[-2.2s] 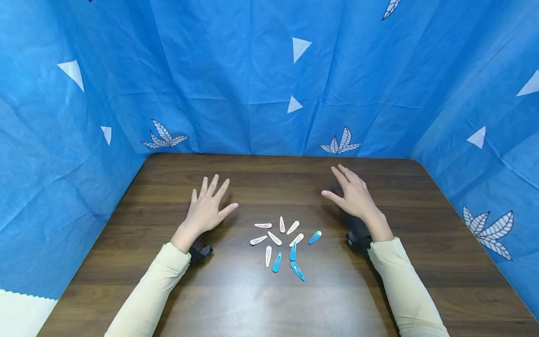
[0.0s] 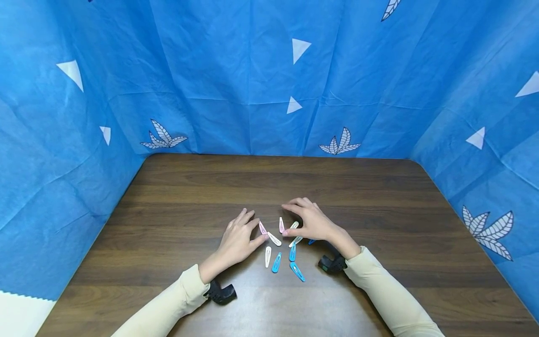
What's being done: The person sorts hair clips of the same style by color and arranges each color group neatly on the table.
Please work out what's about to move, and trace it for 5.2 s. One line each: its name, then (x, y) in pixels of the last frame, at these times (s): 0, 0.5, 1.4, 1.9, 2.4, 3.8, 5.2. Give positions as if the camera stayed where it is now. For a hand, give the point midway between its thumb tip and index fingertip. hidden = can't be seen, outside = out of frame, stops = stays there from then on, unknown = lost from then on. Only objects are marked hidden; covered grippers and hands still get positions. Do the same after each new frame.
pink hair clip: (263, 228) (263, 228) (262, 228) (263, 227) (259, 216) (252, 171) (253, 180)
pink hair clip: (281, 226) (281, 225) (282, 225) (281, 225) (287, 215) (266, 171) (260, 181)
left hand: (262, 231) (263, 231) (263, 231) (262, 230) (258, 217) (251, 170) (252, 178)
right hand: (282, 221) (280, 226) (279, 228) (279, 228) (284, 216) (264, 170) (257, 180)

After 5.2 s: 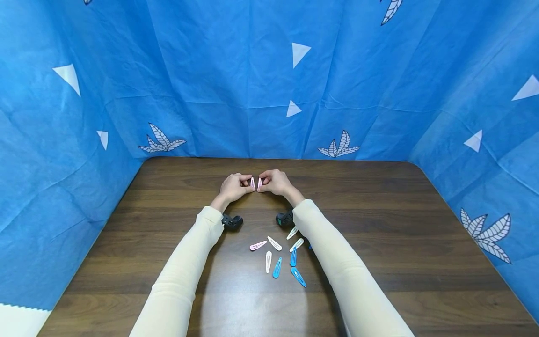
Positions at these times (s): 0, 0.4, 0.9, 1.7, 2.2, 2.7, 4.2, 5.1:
pink hair clip: (258, 245) (258, 245) (258, 245) (258, 245) (257, 246) (260, 246) (261, 245) (270, 222)
right hand: (257, 184) (258, 183) (262, 183) (265, 234) (264, 252) (260, 250) (257, 249) (266, 224)

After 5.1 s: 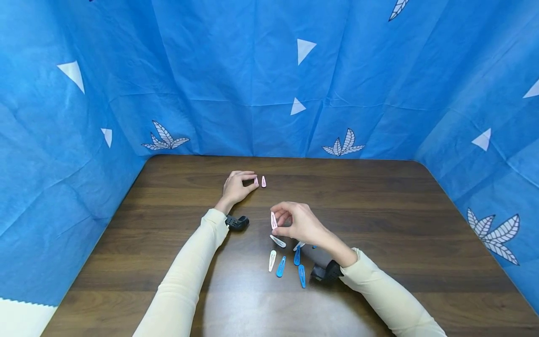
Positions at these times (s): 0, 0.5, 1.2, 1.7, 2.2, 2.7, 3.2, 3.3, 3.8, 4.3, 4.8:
pink hair clip: (274, 221) (275, 189) (271, 171) (272, 179) stops
left hand: (256, 180) (256, 180) (256, 180) (256, 180) (256, 180) (256, 180) (256, 179) (256, 179) (252, 175) (250, 179) (257, 203)
right hand: (270, 223) (273, 191) (269, 172) (270, 179) (269, 183) (268, 183) (268, 183) (268, 183) (275, 182) (287, 192) (298, 211)

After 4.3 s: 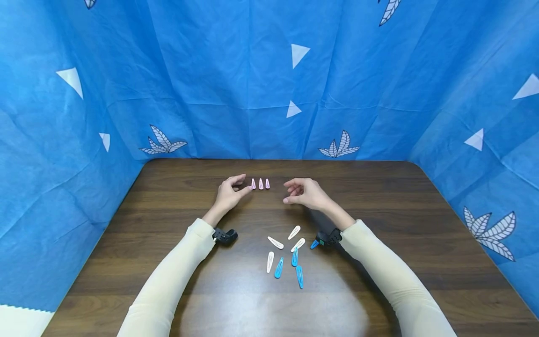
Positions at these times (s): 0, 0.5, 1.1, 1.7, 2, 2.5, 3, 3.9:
left hand: (247, 182) (254, 205) (270, 238) (274, 248) stops
right hand: (284, 194) (295, 212) (298, 230) (298, 235) (295, 236) stops

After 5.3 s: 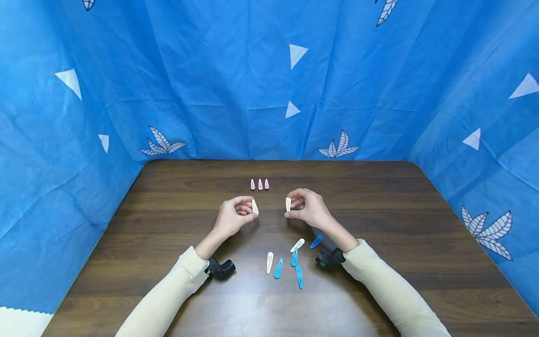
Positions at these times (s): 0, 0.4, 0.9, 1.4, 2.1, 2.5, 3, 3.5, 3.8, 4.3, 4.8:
cream hair clip: (288, 204) (269, 198) (259, 197) (259, 197) (258, 197) (256, 199) (257, 199) (258, 198) stops
right hand: (286, 207) (267, 202) (261, 202) (261, 199) (259, 199) (259, 200) (260, 200) stops

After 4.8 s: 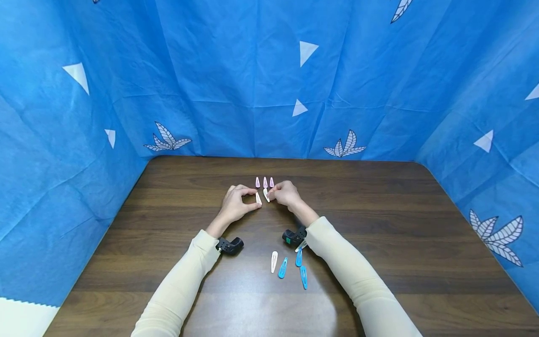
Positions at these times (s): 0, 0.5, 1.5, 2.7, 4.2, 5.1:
right hand: (268, 197) (267, 199) (267, 199) (277, 235) (269, 267) (273, 255)

